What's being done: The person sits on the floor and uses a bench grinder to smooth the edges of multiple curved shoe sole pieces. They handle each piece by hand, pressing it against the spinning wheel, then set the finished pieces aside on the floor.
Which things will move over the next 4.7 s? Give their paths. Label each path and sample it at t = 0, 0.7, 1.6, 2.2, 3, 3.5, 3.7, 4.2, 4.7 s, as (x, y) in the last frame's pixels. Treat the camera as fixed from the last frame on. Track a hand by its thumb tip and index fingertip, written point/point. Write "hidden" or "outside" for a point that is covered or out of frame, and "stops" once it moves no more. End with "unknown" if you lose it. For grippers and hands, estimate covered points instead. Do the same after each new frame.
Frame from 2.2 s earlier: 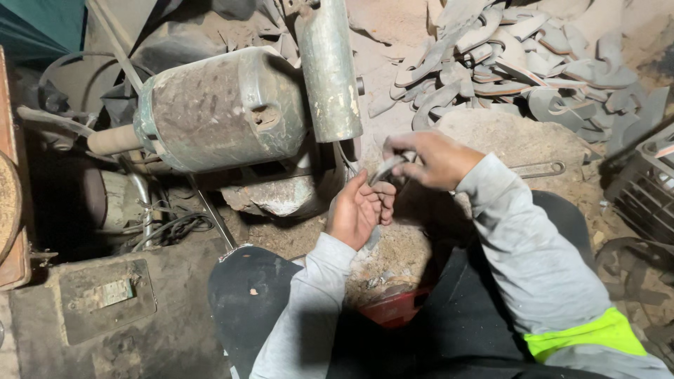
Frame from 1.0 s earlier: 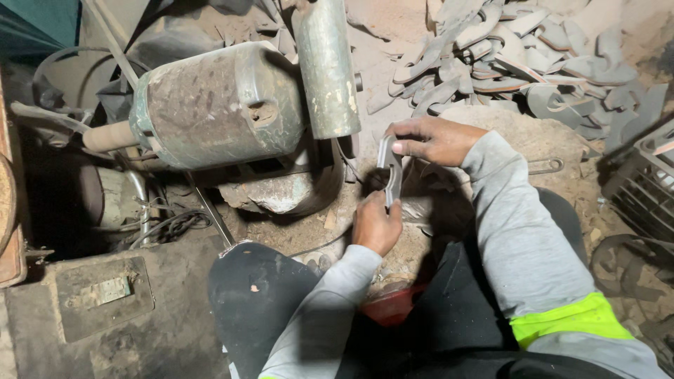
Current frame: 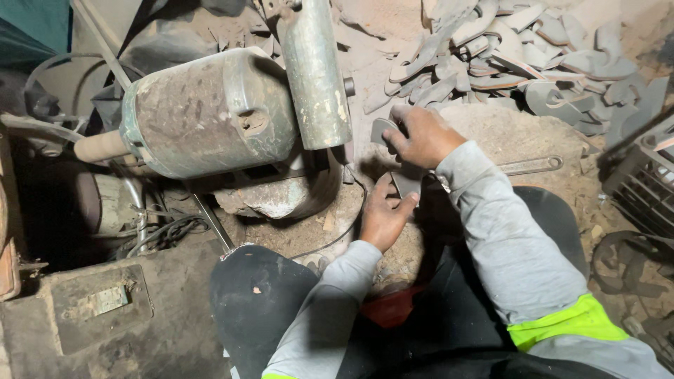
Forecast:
curved grey shoe sole piece: (399, 168) (374, 129) (368, 116) (381, 202) (362, 259) (372, 266) (372, 269) (379, 205) (368, 134)
left hand: (416, 196)/(399, 178) (439, 135)/(433, 127) (430, 168)/(432, 153) (373, 247)/(375, 241) (333, 289)/(334, 277) (336, 292)/(343, 276) (339, 297)/(343, 280) (394, 244)/(407, 228) (391, 169)/(403, 168)
right hand: (383, 136)/(392, 124) (379, 125)/(389, 127) (373, 118)/(389, 119) (484, 121)/(492, 122) (592, 301)/(570, 258) outside/(653, 320) (626, 360)/(600, 306) (398, 217)/(394, 207) (369, 125)/(380, 137)

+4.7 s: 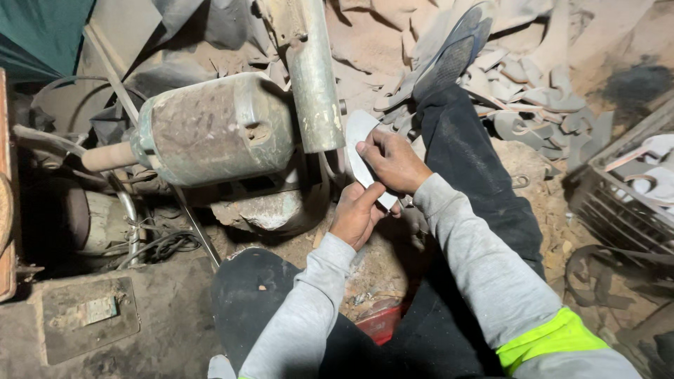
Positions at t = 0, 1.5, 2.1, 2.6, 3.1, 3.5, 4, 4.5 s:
curved grey shoe sole piece: (359, 154) (365, 168) (354, 148) (355, 164) (389, 174) (355, 162) (353, 149) (366, 184)
left hand: (381, 185)/(391, 185) (388, 194)/(399, 206) (367, 167)/(376, 174) (380, 183)/(395, 187) (407, 210)/(407, 202) (382, 185)/(389, 188) (369, 170)/(376, 174) (411, 206)/(421, 209)
right hand: (360, 146)/(371, 157) (366, 164)/(371, 170) (349, 136)/(357, 145) (351, 155)/(362, 161) (394, 169)/(398, 179) (356, 153)/(361, 160) (349, 133)/(355, 143) (366, 184)/(376, 188)

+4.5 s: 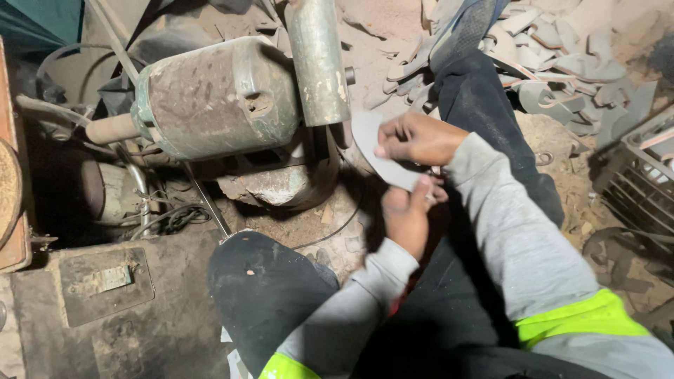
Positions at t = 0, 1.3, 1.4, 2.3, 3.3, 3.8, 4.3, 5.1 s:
curved grey shoe sole piece: (377, 156) (370, 171) (366, 175) (380, 139) (369, 122) (367, 123) (367, 108) (361, 324)
left hand: (424, 180)/(434, 182) (364, 225)/(380, 220) (365, 221)/(378, 212) (438, 182)/(436, 168) (447, 144)/(454, 132) (410, 166)/(403, 173) (381, 146)/(386, 146) (349, 319)/(355, 304)
right hand: (378, 155)/(388, 160) (416, 207)/(404, 196) (418, 201)/(405, 189) (395, 141)/(403, 132) (378, 120)/(387, 105) (372, 121)/(384, 116) (364, 91)/(376, 93) (377, 324)/(376, 294)

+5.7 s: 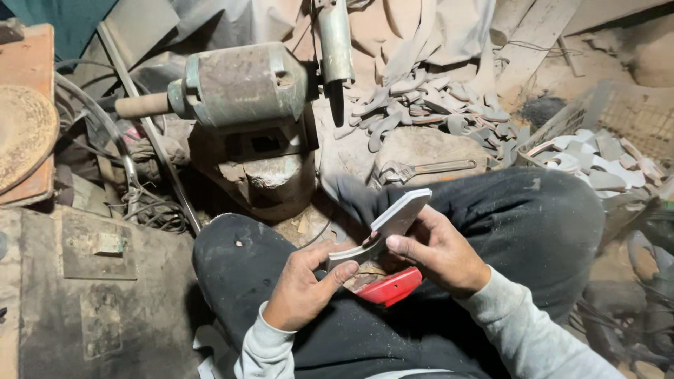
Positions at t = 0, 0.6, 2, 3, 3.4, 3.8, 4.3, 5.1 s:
curved grey shoe sole piece: (383, 226) (364, 221) (353, 133) (341, 133) (342, 138) (344, 148) (344, 138) (344, 144)
left hand: (355, 268)/(356, 251) (308, 249)/(325, 226) (361, 163)/(354, 150) (349, 146)/(349, 148) (349, 156)/(348, 156) (358, 184)/(352, 171) (353, 175)/(345, 158) (352, 184)/(351, 172)
right hand: (393, 243)/(383, 224) (406, 233)/(402, 200) (362, 141)/(359, 130) (346, 127)/(347, 115) (347, 134)/(346, 122) (352, 160)/(350, 149) (349, 137)/(349, 121) (348, 146)/(348, 131)

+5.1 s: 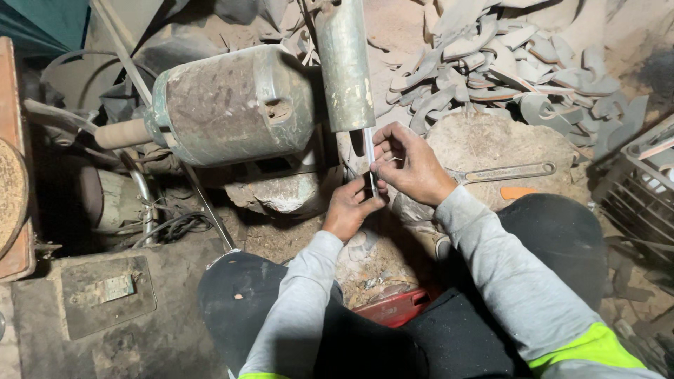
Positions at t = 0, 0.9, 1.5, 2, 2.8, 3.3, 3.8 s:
curved grey shoe sole piece: (372, 156) (374, 148) (371, 149) (371, 154) (382, 164) (375, 166) (394, 174)
left hand: (382, 202)/(382, 183) (383, 178)/(381, 160) (381, 170)/(382, 161) (381, 191)/(381, 168) (391, 207)/(380, 180) (389, 213)/(383, 189) (381, 205)/(368, 176)
right hand: (375, 168)/(376, 146) (378, 148)/(378, 123) (374, 139)/(377, 116) (374, 158)/(376, 135) (391, 176)/(388, 153) (384, 184)/(382, 162) (407, 169)/(394, 139)

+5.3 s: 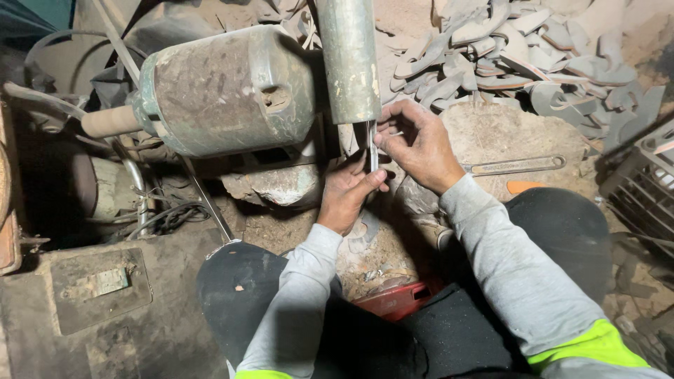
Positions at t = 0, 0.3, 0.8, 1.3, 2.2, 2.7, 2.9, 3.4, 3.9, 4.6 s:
curved grey shoe sole piece: (373, 144) (387, 138) (374, 141) (377, 175) (376, 162) (375, 149) (375, 156) (376, 166) (375, 151) (379, 182)
left hand: (381, 175)/(382, 152) (389, 185)/(371, 151) (382, 171)/(385, 152) (386, 213)/(377, 183) (385, 207)/(384, 183) (385, 188)/(388, 170) (382, 194)/(388, 177) (376, 202)/(356, 173) (386, 195)/(387, 176) (345, 204)/(342, 185)
right hand: (379, 140)/(381, 120) (391, 150)/(393, 127) (379, 135)/(383, 115) (382, 184)/(379, 167) (378, 168)/(382, 157) (380, 150)/(384, 137) (379, 157)/(382, 145) (398, 174)/(393, 159) (379, 149)/(383, 136) (408, 196)/(396, 174)

